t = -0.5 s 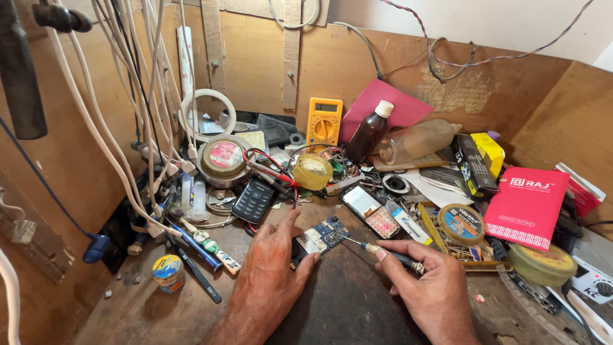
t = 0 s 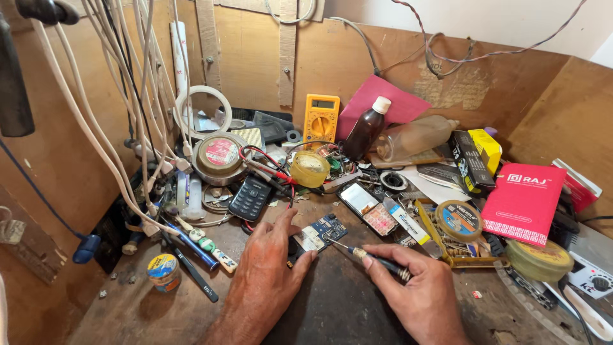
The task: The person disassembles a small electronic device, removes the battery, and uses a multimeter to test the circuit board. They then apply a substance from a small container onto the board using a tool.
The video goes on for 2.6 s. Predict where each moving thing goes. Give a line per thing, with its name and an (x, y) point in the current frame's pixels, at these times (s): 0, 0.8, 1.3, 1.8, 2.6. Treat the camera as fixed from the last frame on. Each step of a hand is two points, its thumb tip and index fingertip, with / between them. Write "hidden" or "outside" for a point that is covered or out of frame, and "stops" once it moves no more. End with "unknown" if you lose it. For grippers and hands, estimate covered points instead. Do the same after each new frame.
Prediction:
right hand: (368, 261)/(368, 248) (375, 268)/(376, 252) (377, 270)/(376, 249) (375, 260)/(376, 244) (378, 265)/(378, 249)

